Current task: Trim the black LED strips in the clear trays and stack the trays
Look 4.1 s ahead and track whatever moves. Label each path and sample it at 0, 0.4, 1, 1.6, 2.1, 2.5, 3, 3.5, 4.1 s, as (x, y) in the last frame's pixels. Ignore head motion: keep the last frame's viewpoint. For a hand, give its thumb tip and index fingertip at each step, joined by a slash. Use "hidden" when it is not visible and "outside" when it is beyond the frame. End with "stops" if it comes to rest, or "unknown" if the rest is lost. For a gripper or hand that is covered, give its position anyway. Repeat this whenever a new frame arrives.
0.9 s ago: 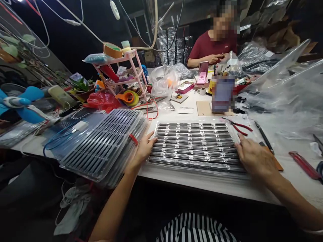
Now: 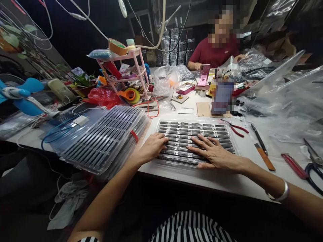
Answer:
clear ribbed plastic tray lid: (194, 142) (194, 142) (196, 140) (197, 138) (199, 134) (142, 103) (124, 120) (132, 121) (132, 121)
left hand: (166, 145)/(169, 144) (160, 139)/(162, 134) (159, 137)/(159, 132) (161, 139)/(158, 131) (159, 136)/(155, 129) (118, 128)/(132, 132) (124, 137)/(136, 136) (183, 145)/(185, 145) (187, 149)/(191, 148)
right hand: (196, 166)/(187, 147) (213, 151)/(205, 139) (228, 139)/(229, 128) (234, 133)/(233, 121) (241, 129)/(238, 120) (253, 113)/(239, 108) (229, 132)/(226, 134) (236, 126)/(233, 127) (236, 127)/(233, 128)

